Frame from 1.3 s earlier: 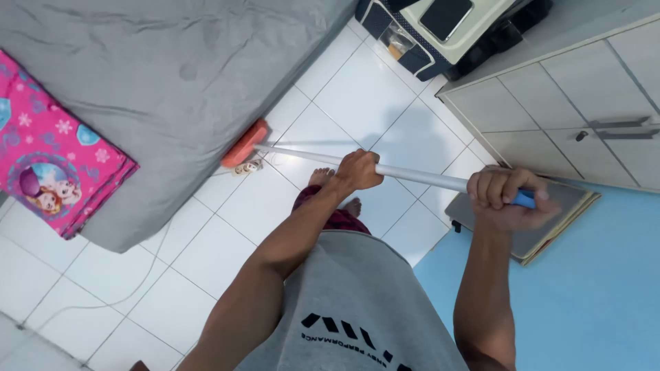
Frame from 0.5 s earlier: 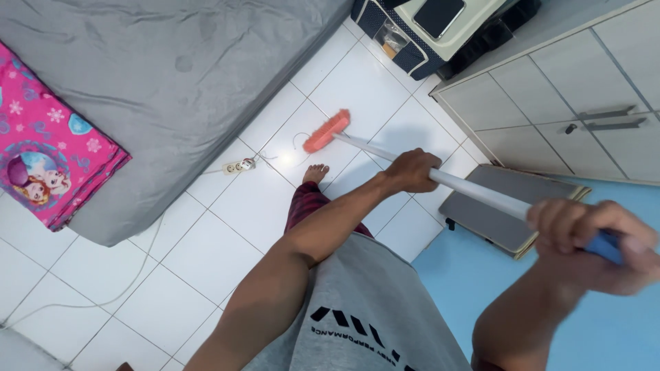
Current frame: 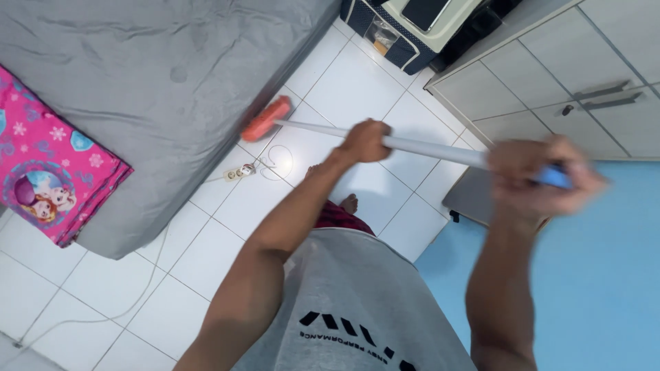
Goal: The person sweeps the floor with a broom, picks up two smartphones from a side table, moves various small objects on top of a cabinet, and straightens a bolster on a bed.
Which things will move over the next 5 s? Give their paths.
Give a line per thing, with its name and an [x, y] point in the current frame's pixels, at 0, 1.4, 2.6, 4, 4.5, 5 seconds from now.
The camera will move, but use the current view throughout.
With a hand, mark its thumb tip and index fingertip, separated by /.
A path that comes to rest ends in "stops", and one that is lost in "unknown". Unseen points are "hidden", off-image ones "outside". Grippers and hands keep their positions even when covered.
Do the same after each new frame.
broom with red head and white handle: [394, 142] [439, 142] [449, 134] [517, 216] [563, 256] [523, 204]
left hand: [384, 149]/[383, 145] [426, 156]/[427, 150] [429, 151]/[426, 148] [475, 221]/[471, 219] [514, 246]/[511, 244] [481, 197]/[480, 192]
right hand: [586, 170]/[535, 175] [554, 147]/[528, 157] [561, 145]/[536, 156] outside/[643, 272] outside [619, 289]/[600, 286]

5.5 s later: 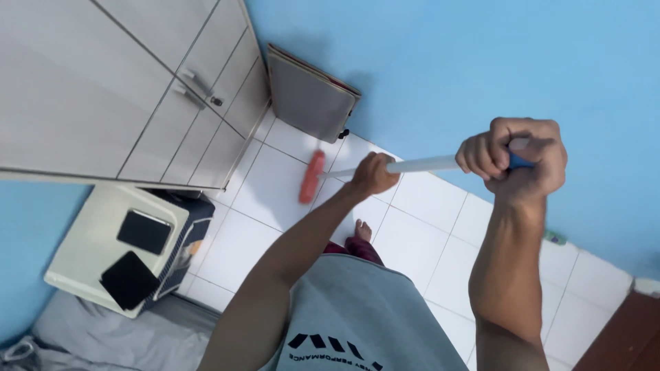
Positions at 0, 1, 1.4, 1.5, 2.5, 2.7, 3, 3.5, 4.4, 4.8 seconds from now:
broom with red head and white handle: [398, 167] [457, 228] [452, 232] [443, 236] [582, 326] [521, 276] [510, 268] [581, 332] [545, 212] [640, 260]
left hand: [396, 167]/[389, 172] [448, 230]/[436, 231] [431, 227]/[425, 223] [419, 232]/[417, 223] [530, 302]/[521, 297] [474, 255]/[468, 253] [464, 248]/[456, 248] [542, 310]/[532, 305] [492, 205]/[485, 203] [577, 260]/[568, 257]
right hand: [522, 145]/[514, 168] [559, 261]/[546, 274] [593, 292]/[584, 301] [568, 291]/[560, 296] outside outside/[658, 365] [639, 343]/[628, 347] outside outside outside

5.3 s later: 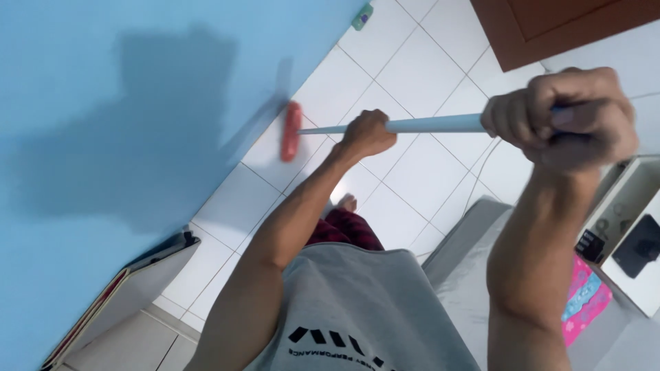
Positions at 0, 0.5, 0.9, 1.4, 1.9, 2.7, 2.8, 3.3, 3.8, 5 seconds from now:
broom with red head and white handle: [396, 126] [453, 128] [531, 107] [474, 92] [544, 76] [532, 50] [544, 40] [644, 25] [610, 199] [435, 267]
left hand: [387, 129]/[383, 133] [433, 134]/[429, 140] [487, 118]/[480, 125] [433, 105]/[428, 108] [512, 94]/[510, 91] [478, 68]/[473, 73] [485, 63]/[478, 70] [566, 66]/[557, 66] [522, 218]/[520, 208] [399, 243]/[395, 239]
right hand: [562, 121]/[561, 136] [578, 126]/[572, 138] outside [633, 82]/[629, 83] [642, 57]/[626, 60] outside outside outside outside [458, 355]/[448, 358]

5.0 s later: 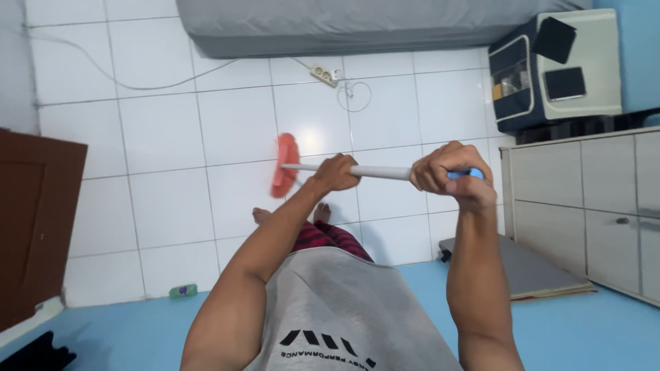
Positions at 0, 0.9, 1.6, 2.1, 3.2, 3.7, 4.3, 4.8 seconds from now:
broom with red head and white handle: [361, 171] [461, 184] [354, 126] [308, 106] [465, 1] outside outside outside
cream power strip with white charger and cable: [324, 75] [324, 75] [324, 75] [324, 75] outside [406, 51] stops
left hand: [352, 176]/[350, 179] [454, 192]/[450, 194] [351, 140]/[351, 143] [305, 122]/[304, 124] [454, 47]/[451, 47] [460, 21]/[455, 21] outside/[392, 3] [320, 18]/[316, 20]
right hand: [456, 191]/[461, 187] [532, 229]/[549, 224] [442, 142]/[448, 141] [419, 117]/[417, 118] outside outside outside outside

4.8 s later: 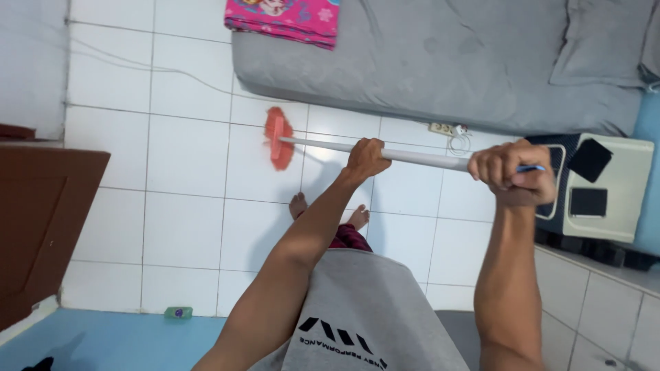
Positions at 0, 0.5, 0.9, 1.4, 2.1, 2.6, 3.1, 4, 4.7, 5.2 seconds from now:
broom with red head and white handle: [392, 155] [439, 177] [365, 152] [324, 156] [437, 207] [363, 191] [547, 258] [480, 237] [405, 217] [431, 257]
left hand: [384, 161]/[379, 161] [438, 184]/[431, 182] [373, 154]/[371, 144] [324, 159]/[320, 157] [437, 210]/[434, 204] [348, 191]/[344, 189] [519, 254]/[514, 250] [445, 230]/[441, 228] [381, 213]/[376, 211] [426, 243]/[420, 246]
right hand: [520, 182]/[520, 183] [604, 237]/[607, 244] [457, 187]/[462, 192] [437, 174]/[434, 180] [562, 280]/[564, 281] [475, 215]/[469, 222] outside [623, 295]/[608, 298] [518, 251]/[511, 258] [592, 327]/[591, 336]

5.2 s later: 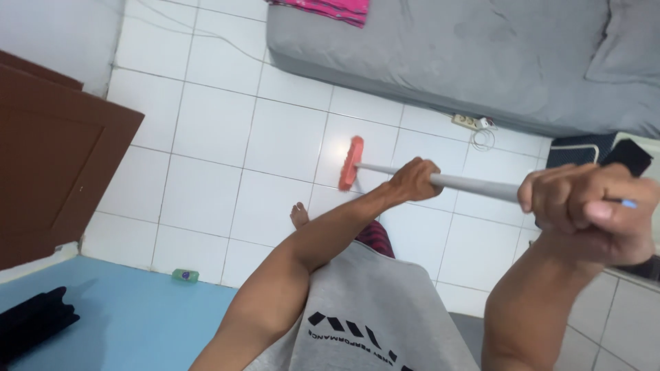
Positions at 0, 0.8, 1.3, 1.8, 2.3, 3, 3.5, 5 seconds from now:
broom with red head and white handle: [439, 179] [281, 161] [281, 147] [268, 96] [372, 57] [179, 41] [58, 56] outside
left hand: [437, 184]/[430, 189] [299, 161]/[296, 161] [307, 148]/[304, 154] [281, 111]/[280, 112] [383, 73]/[377, 84] [212, 59]/[212, 62] [116, 74]/[120, 81] [9, 60]/[21, 70]
right hand: [605, 207]/[604, 225] [382, 189]/[383, 204] [332, 125]/[343, 146] [353, 37]/[358, 60] outside outside outside outside

